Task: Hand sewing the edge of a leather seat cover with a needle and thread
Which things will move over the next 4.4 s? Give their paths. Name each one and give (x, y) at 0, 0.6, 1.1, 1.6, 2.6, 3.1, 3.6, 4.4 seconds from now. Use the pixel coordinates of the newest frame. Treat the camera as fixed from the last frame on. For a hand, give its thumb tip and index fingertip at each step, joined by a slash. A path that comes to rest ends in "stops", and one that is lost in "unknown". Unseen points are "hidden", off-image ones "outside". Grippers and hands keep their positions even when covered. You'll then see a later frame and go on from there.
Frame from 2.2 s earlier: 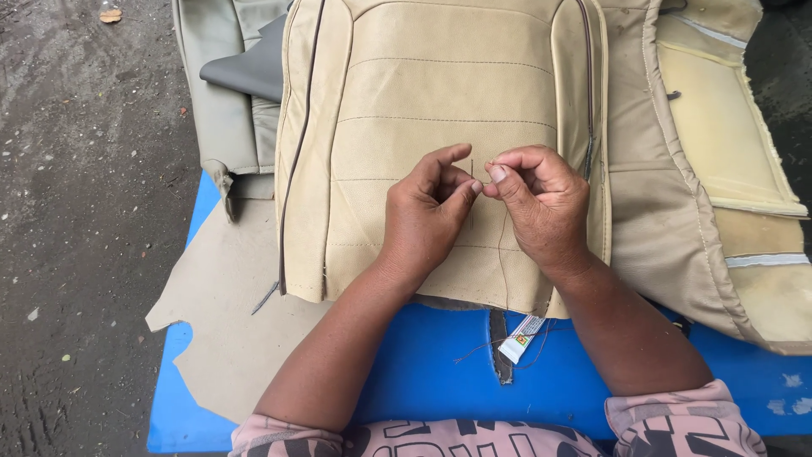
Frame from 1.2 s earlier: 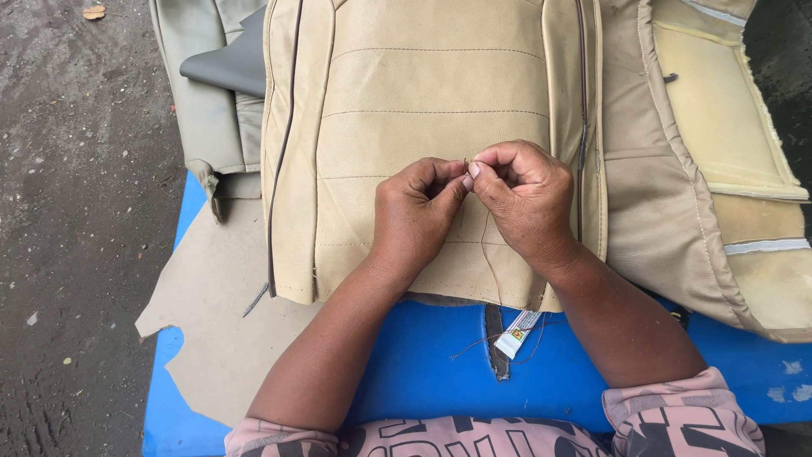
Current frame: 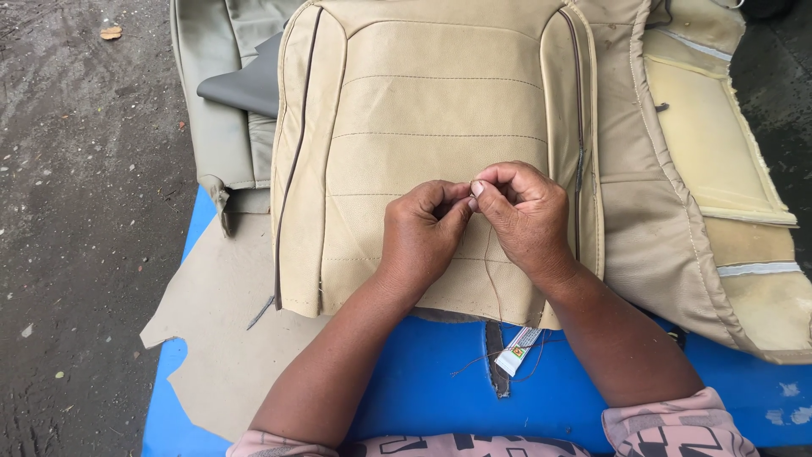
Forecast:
metal sewing needle: (471, 206) (472, 207) (469, 199) (448, 205) (449, 206) (449, 210) (450, 206) (452, 219)
thin brown thread: (488, 269) (488, 271) (487, 266) (491, 260) (549, 264) (507, 256) (490, 260) (493, 262)
left hand: (471, 198)/(469, 190) (471, 198)/(471, 190) (467, 195)/(467, 185) (450, 181)/(447, 173) (452, 182)/(452, 175) (452, 182)/(451, 174) (452, 183)/(451, 175) (465, 188)/(463, 180)
right hand: (479, 180)/(479, 181) (481, 184)/(482, 181) (477, 181)/(478, 178) (486, 172)/(490, 171) (560, 154)/(563, 146) (504, 174)/(506, 170) (504, 190)/(503, 189) (469, 187)/(466, 181)

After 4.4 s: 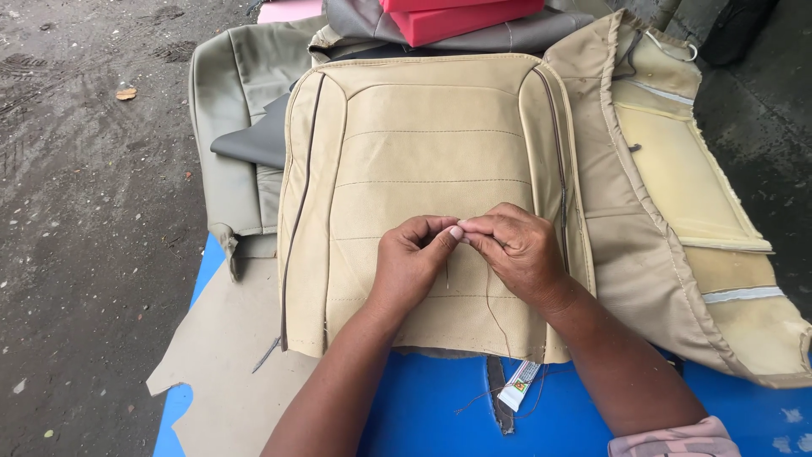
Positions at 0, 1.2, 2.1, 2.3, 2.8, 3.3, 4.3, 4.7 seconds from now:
metal sewing needle: (448, 259) (466, 251) (464, 251) (465, 251) (464, 253) (462, 256) (456, 236) (460, 238)
thin brown thread: (488, 298) (491, 315) (488, 310) (488, 310) (489, 312) (489, 309) (494, 307) (496, 308)
left hand: (458, 230)/(456, 222) (466, 238)/(465, 223) (464, 238)/(463, 231) (465, 239)/(463, 232) (465, 241)/(463, 233) (455, 232)/(459, 217) (455, 237)/(450, 202) (461, 237)/(457, 224)
right hand: (461, 229)/(459, 224) (472, 220)/(473, 222) (475, 222)/(475, 228) (474, 223)/(474, 228) (473, 222)/(476, 226) (476, 225)/(479, 227) (474, 219)/(475, 217) (472, 220)/(473, 220)

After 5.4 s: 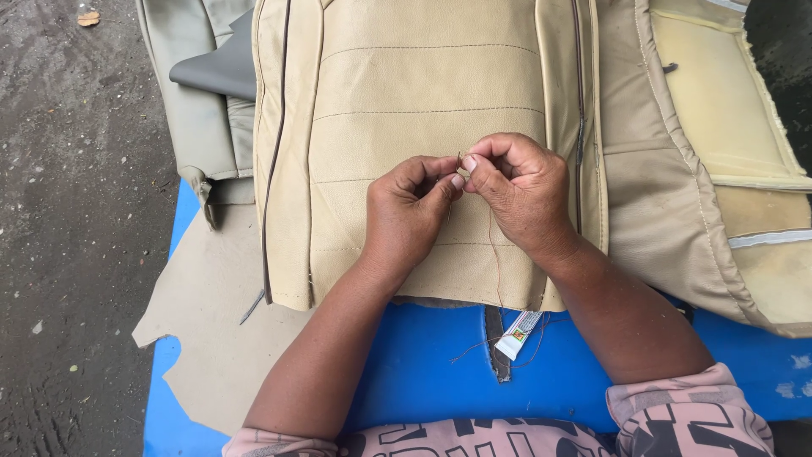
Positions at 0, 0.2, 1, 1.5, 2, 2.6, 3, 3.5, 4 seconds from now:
metal sewing needle: (459, 178) (460, 179) (461, 180) (469, 185) (462, 213) (472, 237) (483, 222) (471, 228) (501, 218)
thin brown thread: (496, 258) (496, 258) (493, 257) (494, 260) (488, 265) (493, 265) (495, 258) (486, 269) (475, 254)
left hand: (460, 178)/(457, 163) (460, 177)/(457, 163) (460, 176)/(456, 164) (463, 177)/(459, 169) (448, 173)/(454, 171) (438, 186)/(436, 192) (427, 183)/(435, 155) (424, 163)/(433, 173) (323, 134)/(326, 141)
right hand: (467, 156)/(468, 157) (469, 156)/(468, 157) (463, 159)/(467, 156) (468, 158)/(473, 157) (460, 178)/(461, 176) (458, 189)/(467, 163) (476, 173)/(490, 152) (468, 189)/(488, 159) (497, 175)/(522, 149)

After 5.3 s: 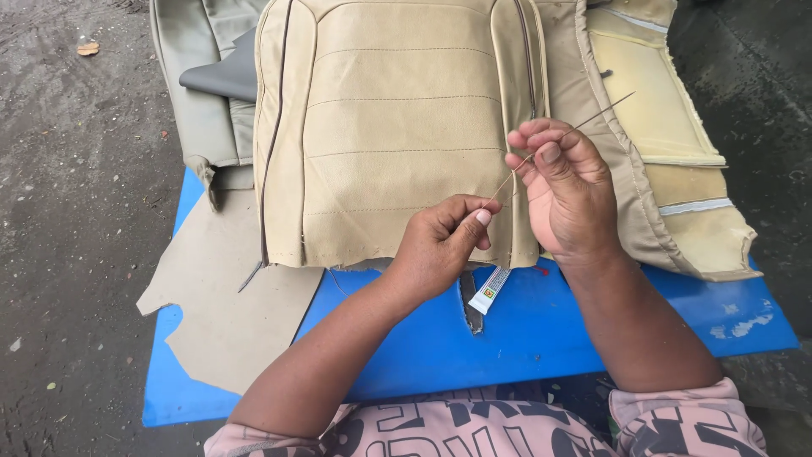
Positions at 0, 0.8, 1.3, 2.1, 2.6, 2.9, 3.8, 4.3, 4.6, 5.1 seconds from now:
metal sewing needle: (599, 114) (682, 70) (614, 116) (536, 169) (521, 133) (513, 143) (482, 184) (453, 219) (445, 215) (451, 211)
thin brown thread: (505, 185) (601, 201) (586, 226) (486, 323) (500, 312) (499, 295) (509, 301) stops
beige leather seat cover with dark piping: (401, 121) (401, 121) (401, 121) (401, 117) (382, 93) (380, 94) (382, 90) (381, 96) stops
left hand: (485, 211)/(499, 203) (383, 301)/(393, 288) (581, 307)/(576, 236) (344, 233)/(356, 233) (371, 250)/(383, 255) (425, 248)/(430, 246) (437, 239)/(444, 249) (429, 231)/(432, 234) (414, 211)/(430, 222) (432, 244)/(431, 240)
right hand: (547, 141)/(535, 138) (668, 110)/(657, 105) (698, 107)/(692, 111) (523, 174)/(530, 166) (514, 145)/(524, 130) (466, 194)/(454, 173) (468, 177)/(466, 171) (447, 202)/(445, 193) (453, 204)/(457, 161) (450, 207)/(455, 166)

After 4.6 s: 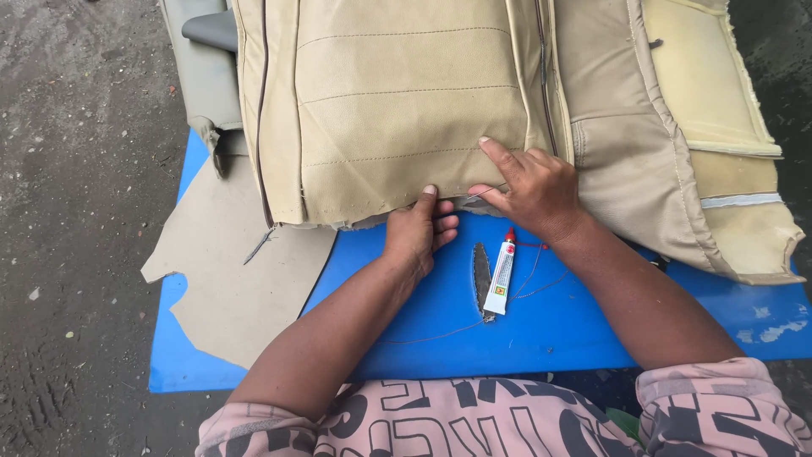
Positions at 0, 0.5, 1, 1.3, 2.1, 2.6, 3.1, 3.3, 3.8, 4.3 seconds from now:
metal sewing needle: (464, 197) (471, 193) (507, 193) (494, 197) (466, 207) (482, 199) (489, 188) (492, 195) (485, 196) (514, 184)
left hand: (431, 190)/(447, 203) (448, 226)/(447, 222) (451, 212)/(450, 205) (440, 211)/(440, 196) (442, 232)/(441, 218) (460, 189)/(462, 196) (477, 198)/(476, 208) (482, 203)/(481, 215) (479, 207)/(481, 217) (493, 205)/(484, 220)
right hand: (474, 185)/(482, 138) (471, 188)/(479, 143) (502, 176)/(489, 159) (467, 202)/(467, 181) (467, 185)/(466, 164) (475, 188)/(474, 165) (507, 182)/(500, 179) (508, 194)/(506, 189) (510, 195)/(501, 197) (522, 182)/(519, 181)

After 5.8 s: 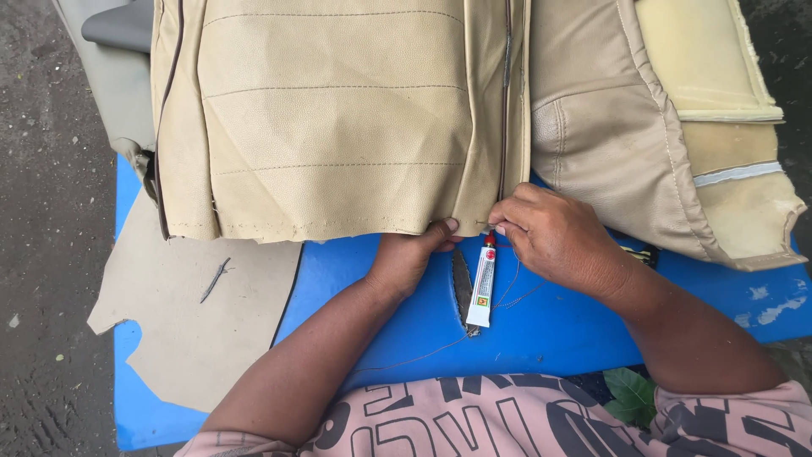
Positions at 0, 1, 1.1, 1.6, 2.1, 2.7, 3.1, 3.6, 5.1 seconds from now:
metal sewing needle: (486, 225) (479, 231) hidden hidden hidden hidden hidden (455, 249) (485, 229)
thin brown thread: (507, 302) (506, 301) (507, 304) (434, 364) (429, 353) (431, 343) (437, 331) (432, 344) (440, 341)
left hand: (458, 223)/(452, 212) (467, 227)/(457, 207) (469, 226)/(459, 207) (469, 222)/(460, 200) (468, 227)/(471, 215) (467, 224)/(466, 214) stops
right hand: (501, 222)/(497, 223) (485, 225)/(491, 226) (480, 227)/(484, 225) (428, 290)/(430, 278) (459, 294)/(471, 272) (415, 428)/(411, 428) (454, 389)/(449, 369) (475, 242)/(468, 242) (510, 230)/(507, 231)

